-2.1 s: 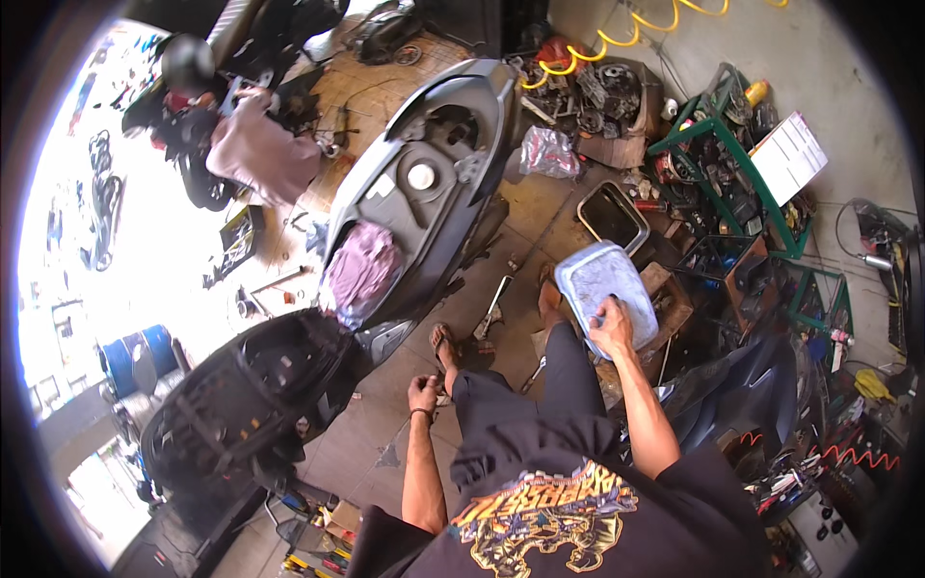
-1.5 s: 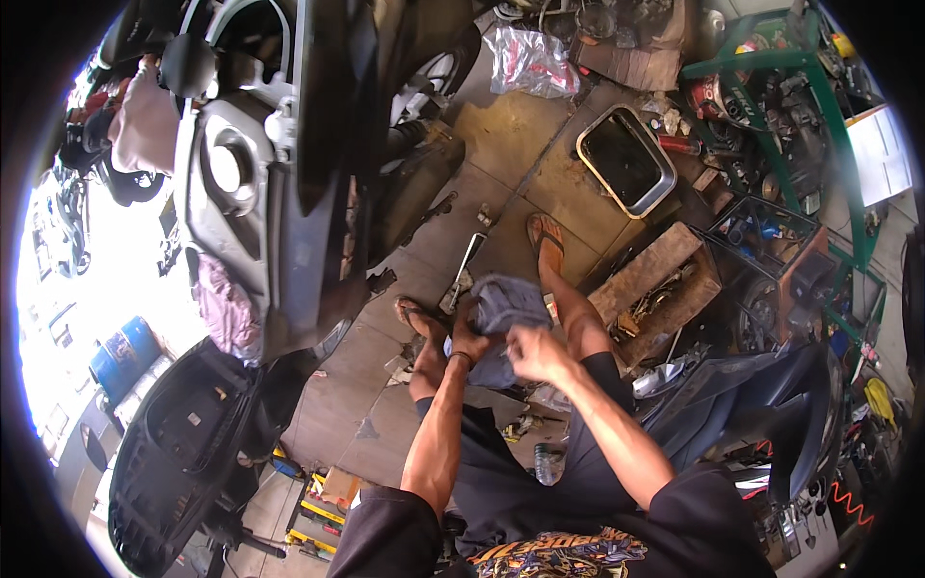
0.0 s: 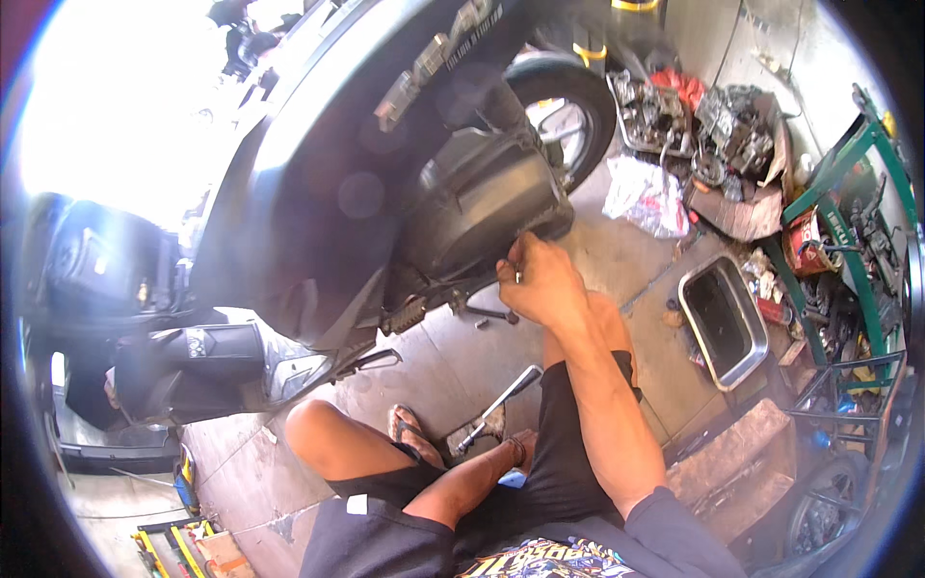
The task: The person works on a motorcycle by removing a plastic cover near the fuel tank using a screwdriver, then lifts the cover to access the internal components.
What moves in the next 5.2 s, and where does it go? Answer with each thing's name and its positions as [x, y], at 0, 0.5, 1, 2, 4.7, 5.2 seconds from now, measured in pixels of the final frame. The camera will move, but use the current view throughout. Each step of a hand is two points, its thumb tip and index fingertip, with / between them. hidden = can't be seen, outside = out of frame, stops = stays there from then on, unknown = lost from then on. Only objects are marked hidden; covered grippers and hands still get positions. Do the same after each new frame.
light blue plastic stool: [513, 478] hidden hidden hidden [492, 500] [492, 500]
black-handled screwdriver: hidden hidden hidden hidden outside [536, 571]
left hand: [540, 474]/[545, 455] [527, 349]/[521, 314] [247, 176]/[220, 167] [226, 163]/[224, 147] [369, 497]/[357, 479] [535, 564]/[546, 566]
right hand: [507, 263]/[521, 255] [507, 244]/[519, 240] [478, 247]/[481, 243] [518, 277]/[525, 263] unknown

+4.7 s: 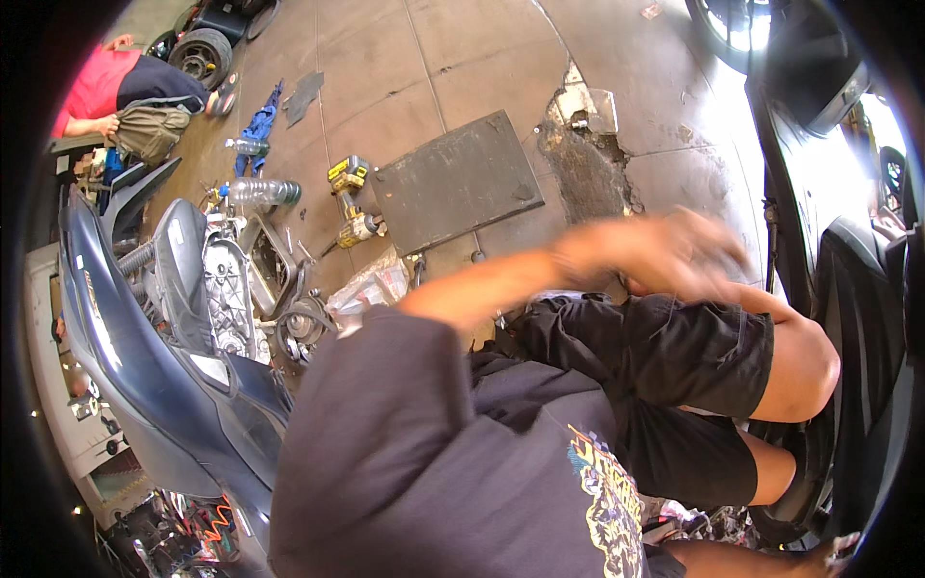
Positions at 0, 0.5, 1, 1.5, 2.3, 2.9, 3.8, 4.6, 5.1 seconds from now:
black-handled screwdriver: [419, 270] [425, 291] [451, 272] [508, 232] hidden hidden hidden hidden hidden
left hand: [716, 291]/[731, 275] [435, 292]/[428, 301] [460, 260]/[450, 266] [525, 199]/[506, 220] unknown

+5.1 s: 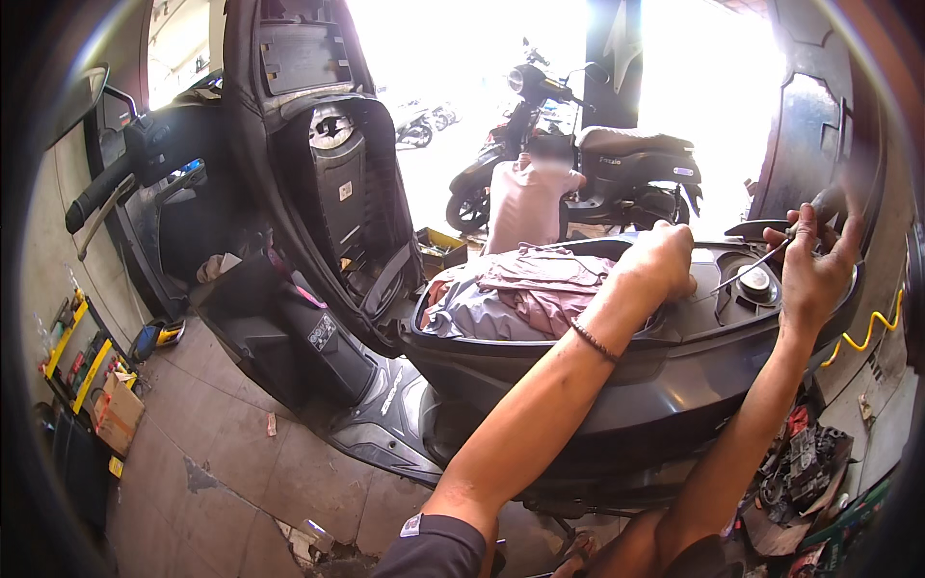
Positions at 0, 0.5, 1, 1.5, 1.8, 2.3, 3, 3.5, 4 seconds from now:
black-handled screwdriver: [791, 238] [789, 234] [783, 239] [776, 236] [768, 241] [778, 238] [803, 244] [756, 243] [773, 229]
left hand: [679, 278]/[670, 273] [677, 282]/[668, 275] [674, 278]/[664, 277] [677, 253]/[676, 244] [676, 258]/[686, 258] [688, 256]/[692, 252] [691, 231]/[698, 226] [704, 226]/[708, 216] [704, 223]/[709, 212]
right hand: [810, 211]/[832, 181] [811, 210]/[833, 184] [806, 207]/[827, 180] [801, 202]/[822, 178] [799, 200]/[819, 177] [806, 205]/[828, 189] [829, 216]/[848, 221] [729, 211]/[728, 211] [749, 198]/[742, 198]

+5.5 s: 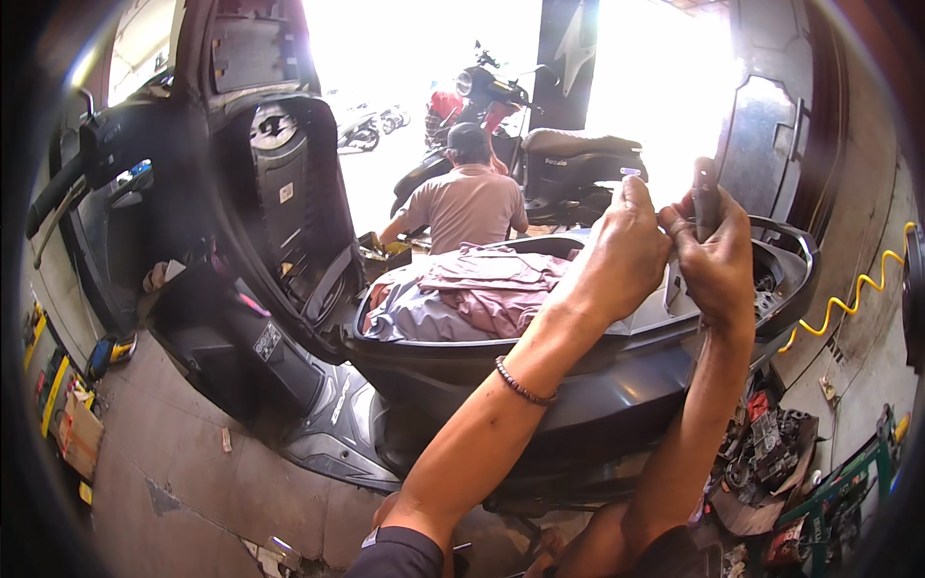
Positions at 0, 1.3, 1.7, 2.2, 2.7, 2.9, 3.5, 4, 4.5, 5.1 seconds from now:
black-handled screwdriver: [705, 238] [709, 235] [723, 254] [774, 216] [803, 257] [793, 232] [769, 193] [765, 186] [765, 190] [799, 232]
left hand: [648, 234]/[666, 219] [665, 209]/[651, 199] [634, 186]/[623, 208] [620, 197]/[613, 196] [622, 192]/[627, 220] [664, 248]/[662, 264] [724, 291]/[734, 290] [738, 287]/[746, 278] [734, 292]/[740, 283] [732, 294]/[733, 293]
right hand: [667, 216]/[678, 216] [674, 194]/[672, 208] [744, 187]/[728, 195] [806, 198]/[819, 196] [828, 227]/[869, 222] [804, 206]/[846, 177] [770, 158]/[791, 122] [765, 168]/[790, 131] [763, 186]/[777, 132] [807, 185]/[836, 168]

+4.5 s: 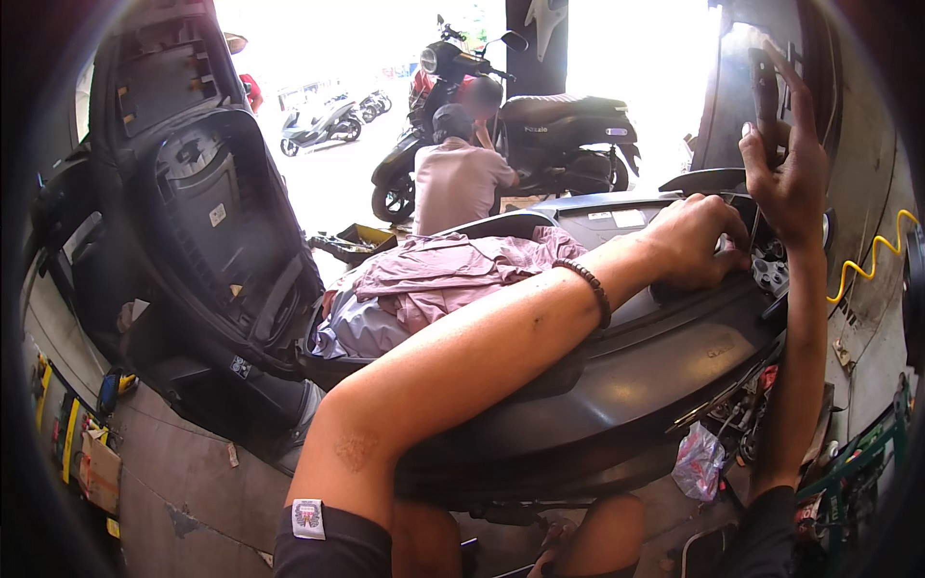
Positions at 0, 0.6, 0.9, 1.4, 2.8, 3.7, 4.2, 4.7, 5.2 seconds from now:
black-handled screwdriver: [765, 137] [808, 187] [808, 188] [813, 187] [696, 108] [696, 110] [692, 112] [749, 112] [753, 118]
left hand: [736, 263]/[742, 251] [733, 264]/[735, 262] [735, 269]/[739, 267] [738, 271]/[746, 261] [673, 211]/[674, 200] [671, 214]/[678, 198] [671, 216]/[678, 201] [696, 199]/[691, 193] [686, 206]/[693, 204]
right hand: [762, 132]/[770, 65] [813, 132]/[844, 112] [814, 135]/[844, 117] [810, 142]/[833, 124] [684, 99]/[705, 38] [681, 114]/[695, 51] [683, 111]/[698, 45] [749, 84]/[780, 51] [752, 90]/[778, 75]

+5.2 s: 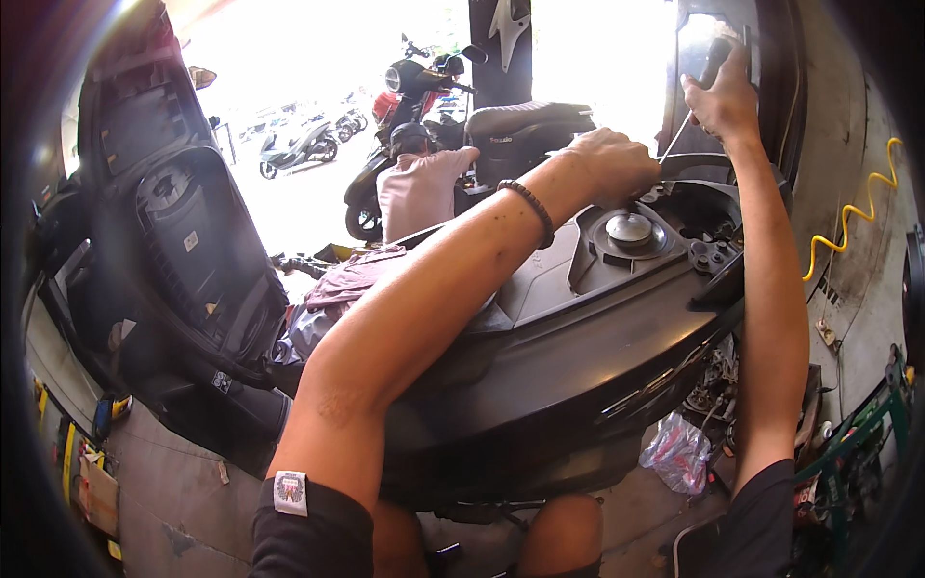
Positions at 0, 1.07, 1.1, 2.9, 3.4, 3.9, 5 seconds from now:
black-handled screwdriver: [697, 101] [699, 105] [698, 107] [714, 117] [714, 118] [715, 119] [652, 195]
left hand: [626, 198]/[634, 195] [631, 197]/[627, 200] [631, 197]/[626, 200] [440, 214]/[449, 229] [285, 459]/[284, 454] [256, 412]/[255, 405] [537, 207]/[526, 205]

